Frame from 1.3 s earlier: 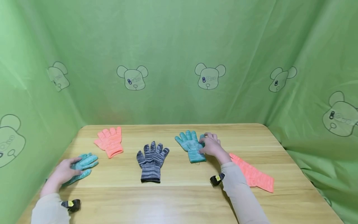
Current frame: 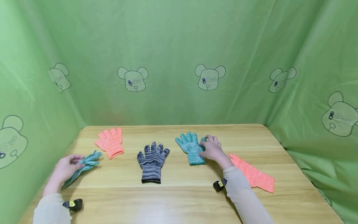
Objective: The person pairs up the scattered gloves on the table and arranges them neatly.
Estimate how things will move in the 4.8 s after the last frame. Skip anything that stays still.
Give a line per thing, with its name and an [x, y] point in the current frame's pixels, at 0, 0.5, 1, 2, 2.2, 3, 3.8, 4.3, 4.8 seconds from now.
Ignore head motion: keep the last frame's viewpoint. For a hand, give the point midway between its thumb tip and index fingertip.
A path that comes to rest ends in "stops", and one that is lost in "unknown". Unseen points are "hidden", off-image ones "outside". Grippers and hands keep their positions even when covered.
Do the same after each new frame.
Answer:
teal knit glove: [83, 167] [85, 160] [88, 158] [99, 154] [101, 153] [108, 150] [123, 143] [136, 139] [146, 138]
teal knit glove: [192, 149] [192, 149] [190, 152] [190, 158] stops
left hand: [95, 160] [98, 155] [102, 151] [112, 146] [113, 147] [119, 143] [134, 135] [146, 133] [156, 132]
right hand: [207, 148] [207, 148] [206, 149] [206, 156] [206, 156] stops

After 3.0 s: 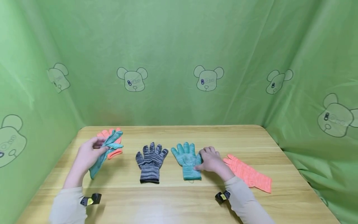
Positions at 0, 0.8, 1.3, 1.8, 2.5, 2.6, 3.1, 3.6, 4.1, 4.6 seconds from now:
teal knit glove: [106, 150] [121, 143] [135, 140] [145, 138] [156, 138] [158, 139] [162, 140] [165, 141] [167, 141] [170, 144]
left hand: [118, 143] [133, 135] [145, 133] [154, 132] [165, 132] [167, 132] [171, 133] [173, 134] [175, 134] [179, 136]

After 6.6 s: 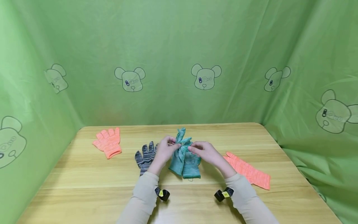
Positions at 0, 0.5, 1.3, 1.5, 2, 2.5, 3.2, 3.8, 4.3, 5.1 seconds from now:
teal knit glove: [181, 152] [183, 152] [187, 153] [187, 154] [189, 154] [190, 155] [190, 156] [190, 158] stops
left hand: [187, 142] [189, 143] [191, 144] [192, 144] [192, 145] [192, 145] [191, 146] [191, 150] stops
right hand: [197, 148] [198, 148] [200, 146] [200, 146] [201, 146] [202, 146] [203, 146] [203, 147] [206, 148] [206, 149]

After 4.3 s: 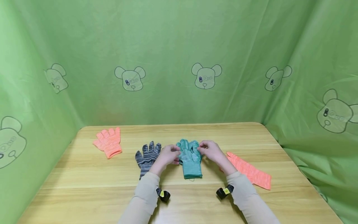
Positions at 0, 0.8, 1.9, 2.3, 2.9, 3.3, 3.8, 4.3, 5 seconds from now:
right hand: [206, 148] [206, 149] [209, 148] [210, 149] [210, 148] [210, 148] [210, 150] [212, 152] [210, 154]

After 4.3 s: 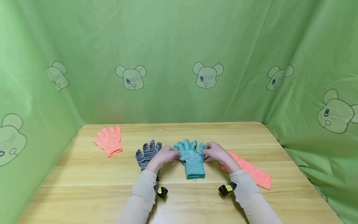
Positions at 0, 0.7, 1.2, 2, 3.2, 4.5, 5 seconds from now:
right hand: [213, 152] [211, 154] [210, 156] [211, 156] [205, 139] [206, 142] [208, 146]

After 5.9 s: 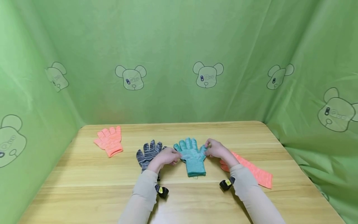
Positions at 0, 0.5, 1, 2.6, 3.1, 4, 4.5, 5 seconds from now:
orange knit glove: [253, 170] [253, 170] [253, 170] [253, 170] [253, 170] [253, 170] [243, 171] [241, 170]
left hand: [190, 156] [188, 151] [189, 150] [181, 139] [163, 136] [129, 132] [123, 136] [124, 141]
right hand: [213, 150] [212, 150] [213, 149] [236, 153] [244, 159] [245, 164] stops

